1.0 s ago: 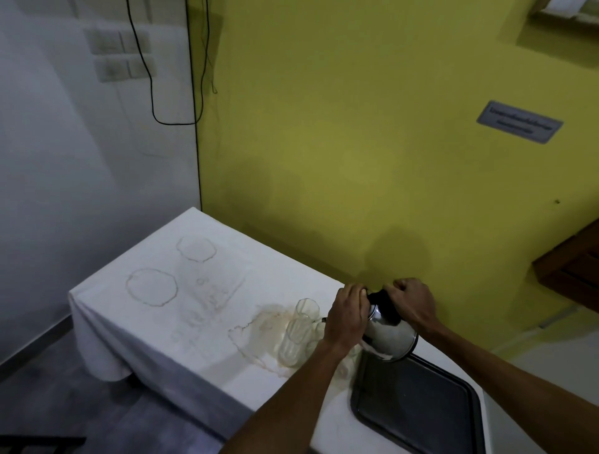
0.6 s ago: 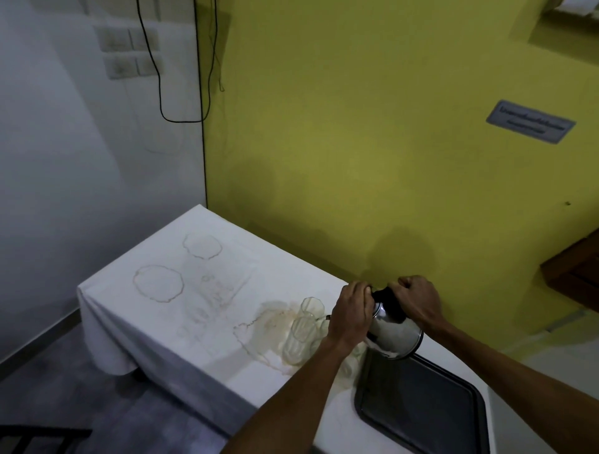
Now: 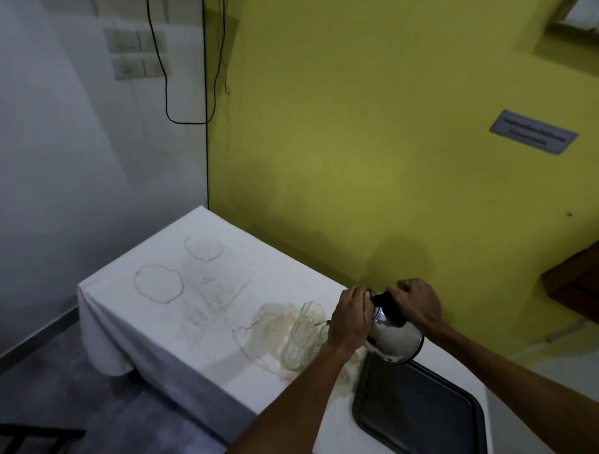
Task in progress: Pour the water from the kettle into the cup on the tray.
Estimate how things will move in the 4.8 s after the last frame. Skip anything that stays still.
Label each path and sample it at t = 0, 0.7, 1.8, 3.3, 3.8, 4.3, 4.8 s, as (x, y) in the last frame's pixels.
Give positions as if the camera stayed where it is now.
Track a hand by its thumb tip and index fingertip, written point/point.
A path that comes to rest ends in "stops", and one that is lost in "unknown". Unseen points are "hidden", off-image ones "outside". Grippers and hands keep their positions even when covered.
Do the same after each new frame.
steel kettle with black handle: (390, 331) (390, 330) (392, 332) (373, 326) (373, 326) (372, 322) (369, 316)
left hand: (368, 289)/(367, 293) (366, 288)/(365, 293) (366, 290)/(365, 294) (345, 292)/(347, 292) (345, 294)/(346, 294) (341, 294)/(344, 293) (340, 295)/(341, 290)
right hand: (392, 290)/(404, 301) (389, 289)/(403, 300) (391, 290)/(404, 302) (370, 288)/(382, 302) (366, 289)/(381, 302) (365, 286)/(377, 299) (363, 286)/(381, 293)

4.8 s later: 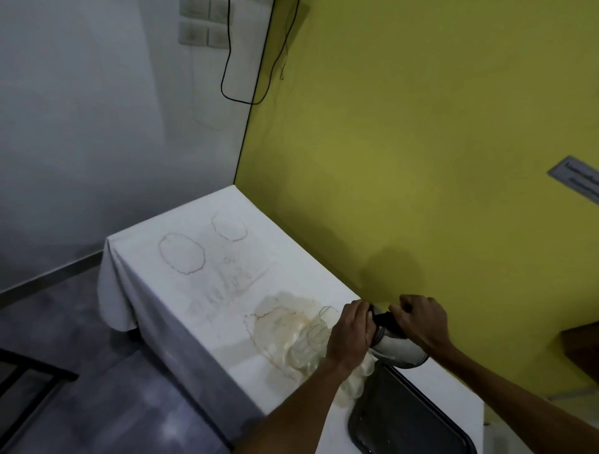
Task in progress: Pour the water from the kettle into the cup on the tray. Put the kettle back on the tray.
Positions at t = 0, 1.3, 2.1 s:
steel kettle with black handle: (396, 338) (461, 419) (440, 432)
left hand: (372, 311)/(370, 305) (485, 407)/(471, 393) (452, 434)/(453, 418)
right hand: (395, 306)/(414, 318) (470, 427)/(468, 441) (417, 450)/(423, 443)

